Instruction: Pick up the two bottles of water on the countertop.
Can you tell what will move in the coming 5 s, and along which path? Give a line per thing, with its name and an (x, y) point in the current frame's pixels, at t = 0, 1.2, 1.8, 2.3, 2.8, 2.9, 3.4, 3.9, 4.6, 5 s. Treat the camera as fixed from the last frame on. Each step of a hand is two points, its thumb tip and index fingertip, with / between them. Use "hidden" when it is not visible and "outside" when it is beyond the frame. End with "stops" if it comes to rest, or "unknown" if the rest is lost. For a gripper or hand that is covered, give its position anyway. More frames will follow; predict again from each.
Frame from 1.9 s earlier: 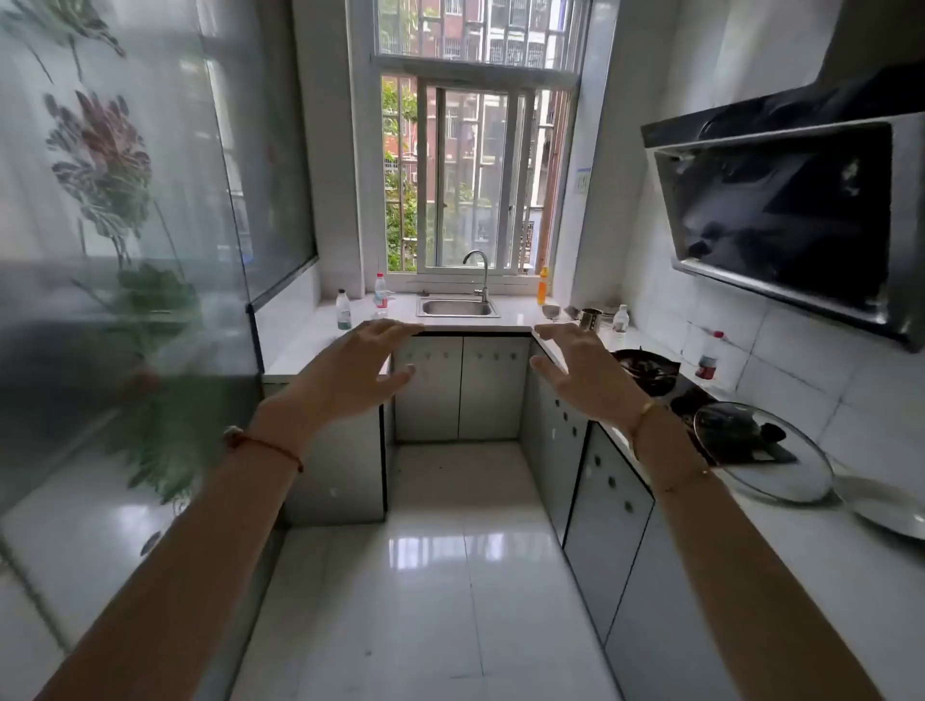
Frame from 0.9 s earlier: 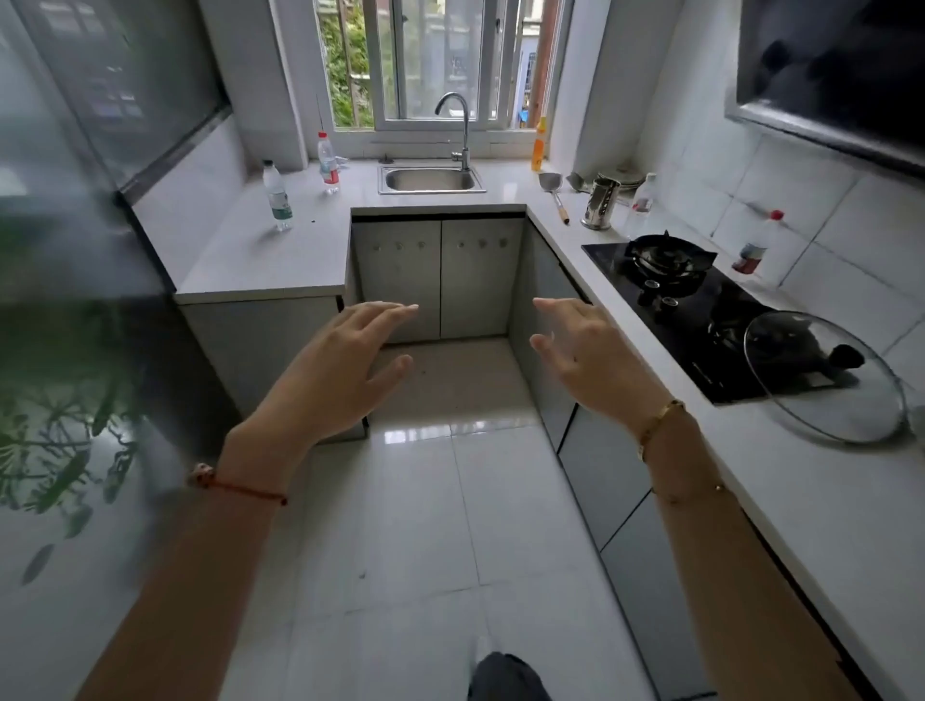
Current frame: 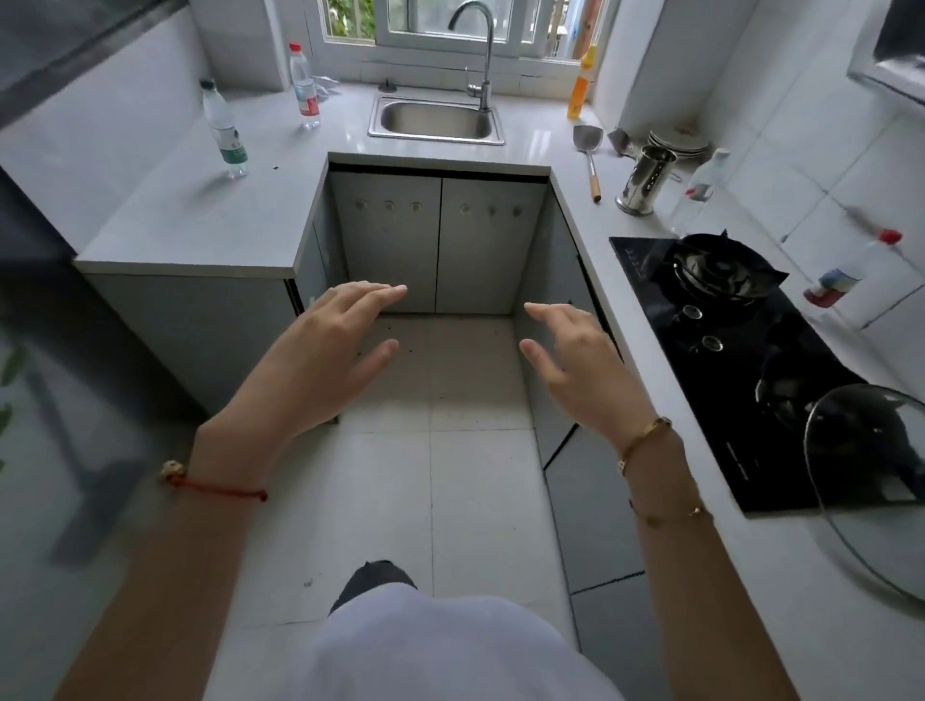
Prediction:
green-capped water bottle: (225, 133) (225, 133) (225, 133) (225, 133) (225, 133) (225, 133) (225, 133) (225, 133) (238, 124) (258, 98)
left hand: (392, 343)/(400, 284) (356, 148)/(360, 122) (346, 96)/(341, 76) (329, 77)/(318, 56) (292, 69)/(279, 51) (285, 66)/(272, 48) (250, 57)/(238, 40) (222, 70)/(209, 60) (233, 81)/(230, 68) (250, 56)/(249, 42)
right hand: (526, 341)/(529, 304) (424, 153)/(424, 144) (391, 92)/(385, 87) (365, 68)/(355, 65) (322, 58)/(313, 56) (314, 55)/(304, 53) (282, 48)/(274, 48) (275, 46)/(266, 45) (276, 42)/(268, 41) (290, 35)/(284, 29)

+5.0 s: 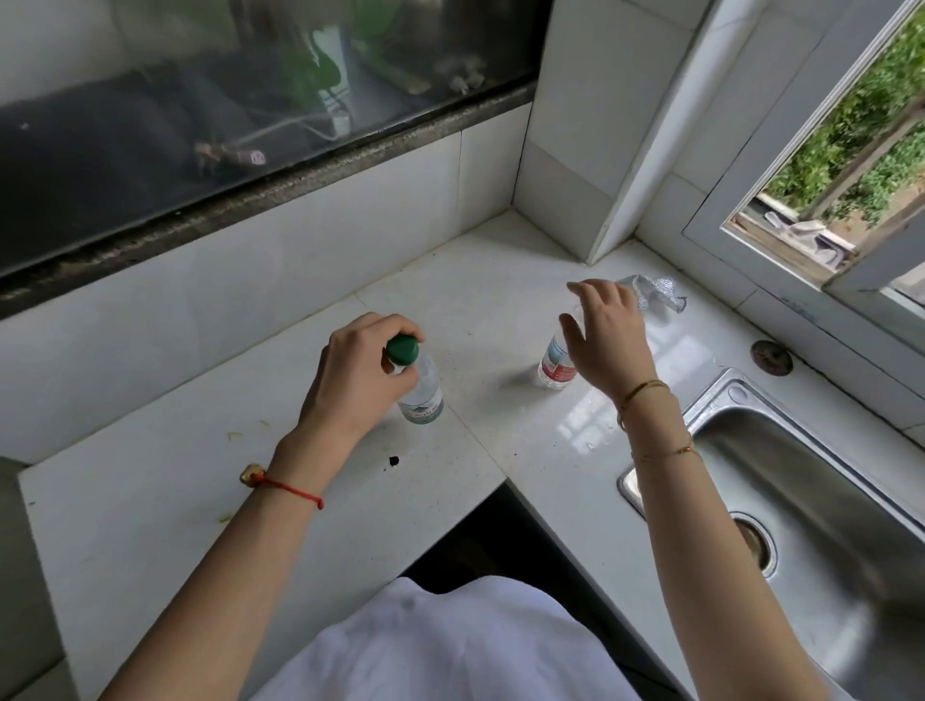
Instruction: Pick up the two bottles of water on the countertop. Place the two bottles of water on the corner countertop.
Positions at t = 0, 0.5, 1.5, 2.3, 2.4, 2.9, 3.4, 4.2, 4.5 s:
green-capped water bottle: (416, 384) (451, 392) (516, 492) outside outside outside outside hidden hidden
red-capped water bottle: (559, 357) (569, 344) (615, 493) outside outside outside outside hidden hidden
left hand: (404, 370)/(423, 344) (451, 376)/(471, 349) (526, 498)/(550, 478) outside outside outside unknown
right hand: (568, 317)/(576, 287) (586, 321)/(593, 301) (647, 510)/(658, 475) outside outside outside unknown

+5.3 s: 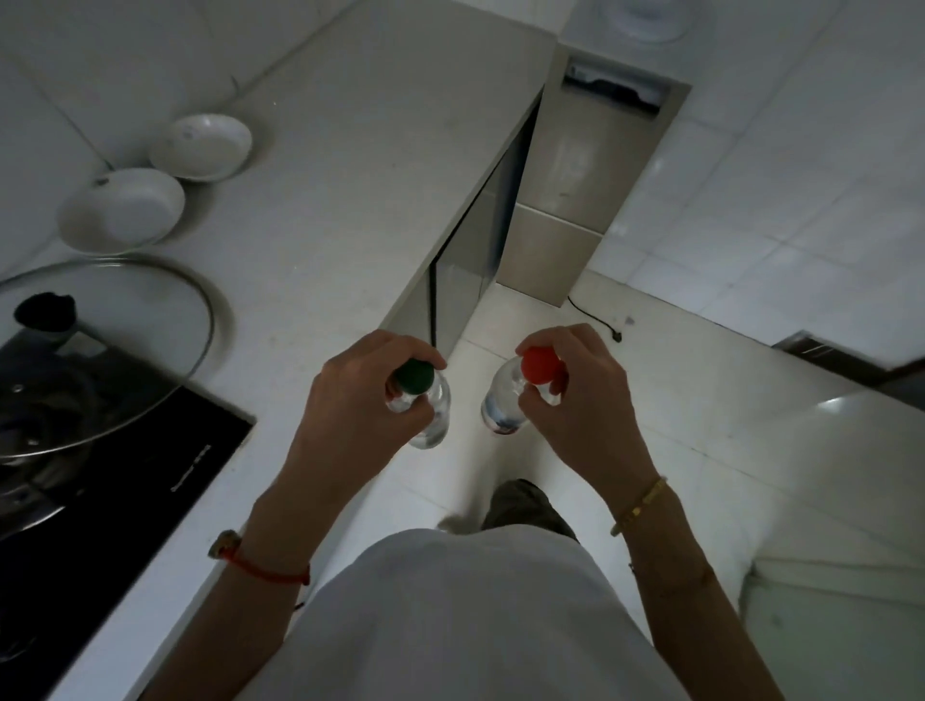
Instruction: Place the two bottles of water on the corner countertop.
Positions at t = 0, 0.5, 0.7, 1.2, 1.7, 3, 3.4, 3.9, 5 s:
green-capped water bottle: (423, 405) (502, 273) (533, 212) (562, 124) (545, 67) outside outside outside outside
red-capped water bottle: (513, 393) (541, 311) (558, 264) (567, 202) (553, 157) (463, 58) (426, 10) outside outside
left hand: (429, 401)/(432, 367) (513, 258)/(518, 228) (546, 194)/(545, 167) (575, 104)/(573, 78) (551, 45)/(554, 20) outside outside outside outside
right hand: (522, 390)/(527, 349) (572, 260)/(579, 223) (600, 194)/(608, 159) (619, 109)/(622, 78) (592, 52)/(594, 24) outside outside outside outside

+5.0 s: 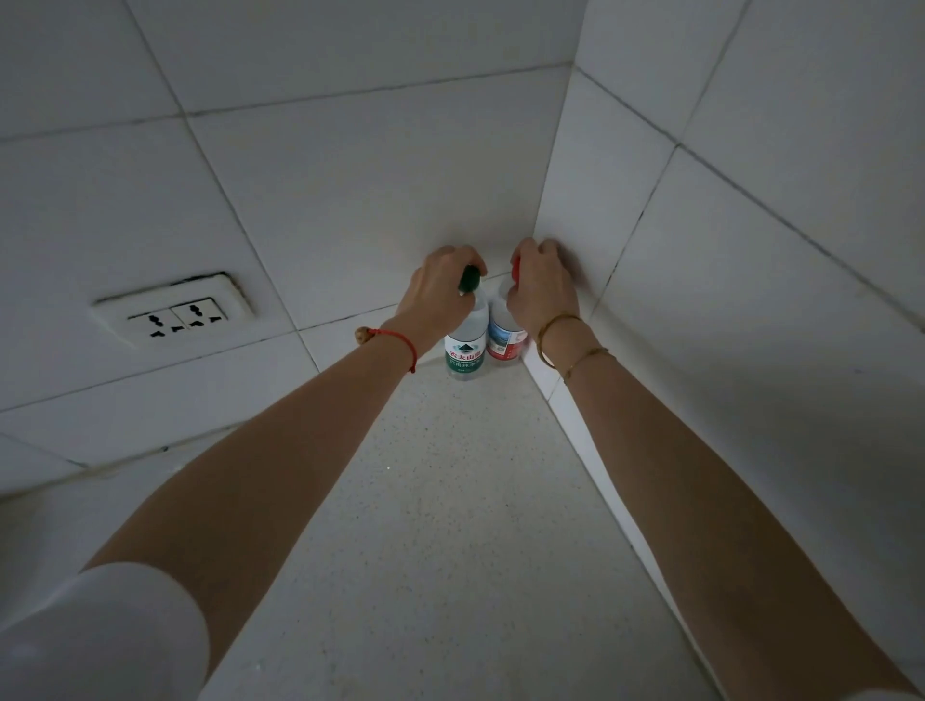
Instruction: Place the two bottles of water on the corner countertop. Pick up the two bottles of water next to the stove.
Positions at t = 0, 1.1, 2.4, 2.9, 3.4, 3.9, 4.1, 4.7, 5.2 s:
red-capped water bottle: (506, 321) (519, 281) (519, 281) hidden hidden hidden hidden hidden hidden
left hand: (462, 290)/(479, 271) (381, 386)/(384, 328) unknown
right hand: (521, 286)/(521, 261) (448, 351)/(456, 307) unknown

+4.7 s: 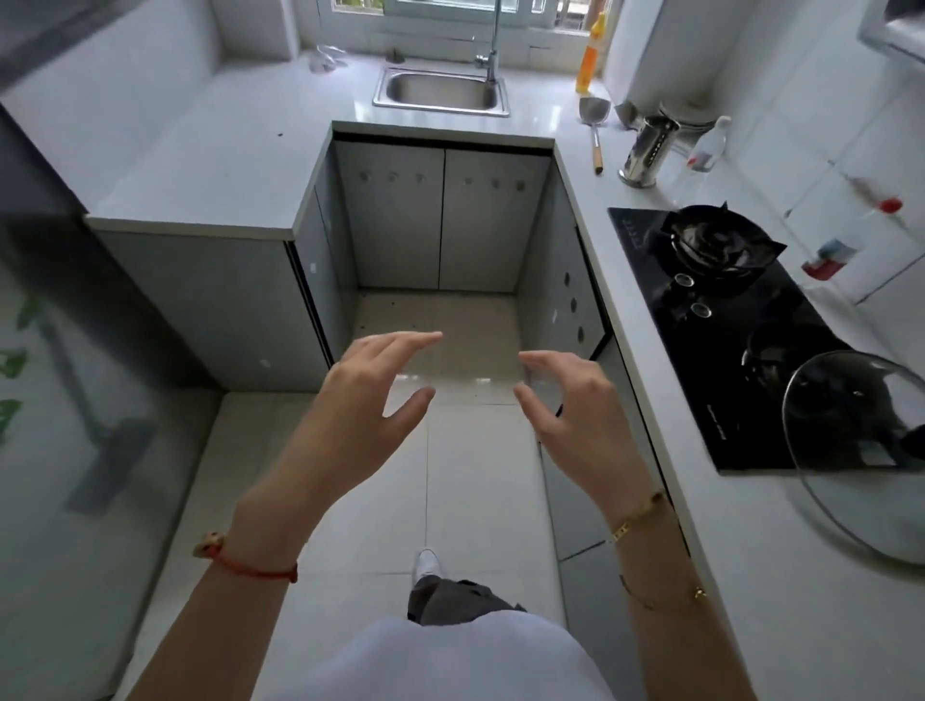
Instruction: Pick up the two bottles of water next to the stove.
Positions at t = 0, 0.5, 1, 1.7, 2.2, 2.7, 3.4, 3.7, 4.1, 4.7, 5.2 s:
white-capped water bottle: (701, 159) (701, 159) (701, 159) (701, 159) (701, 159) (701, 159) (701, 159) (704, 157) (709, 154) (731, 143) (780, 153)
left hand: (429, 390)/(437, 334) (438, 241)/(444, 201) (461, 165)/(473, 137) (525, 96)/(542, 77) (597, 81)/(616, 65) (676, 78)/(697, 63) (731, 113)/(751, 102) (718, 116)/(735, 125) (716, 118)/(732, 126) (746, 102)/(768, 108) (795, 111)/(819, 114)
right hand: (518, 385)/(520, 353) (511, 242)/(515, 222) (517, 178)/(522, 165) (563, 118)/(572, 112) (624, 104)/(635, 100) (702, 101)/(713, 96) (762, 113)/(774, 113) (766, 118)/(778, 120) (762, 123)/(775, 124) (789, 134)/(804, 136) (864, 176)/(896, 172)

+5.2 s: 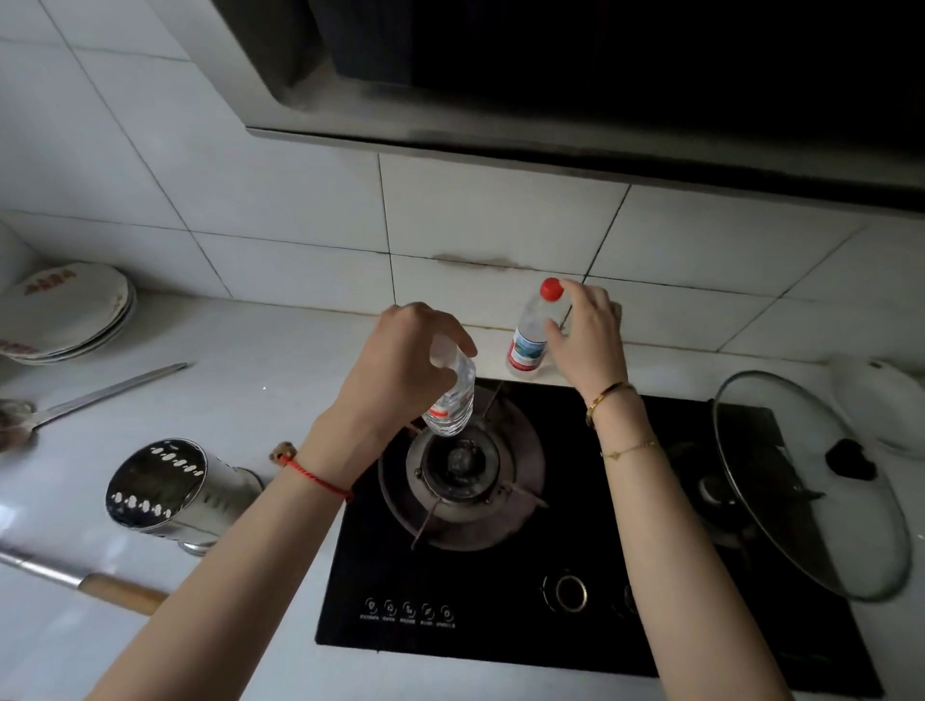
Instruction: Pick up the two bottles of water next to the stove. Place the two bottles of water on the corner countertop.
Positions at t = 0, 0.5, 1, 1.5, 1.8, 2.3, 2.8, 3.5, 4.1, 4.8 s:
white-capped water bottle: (449, 392) (456, 385) (446, 400) (451, 471) (448, 538) (454, 700) outside outside outside outside
red-capped water bottle: (535, 331) (532, 333) (539, 342) (558, 424) (566, 517) outside outside outside outside outside
left hand: (432, 370)/(478, 353) (443, 363)/(488, 345) (437, 385)/(480, 360) (445, 471)/(486, 434) (443, 557)/(493, 522) outside outside outside unknown
right hand: (554, 323)/(562, 286) (546, 302)/(549, 279) (562, 321)/(563, 315) (580, 392)/(586, 373) (591, 512)/(595, 494) outside outside unknown

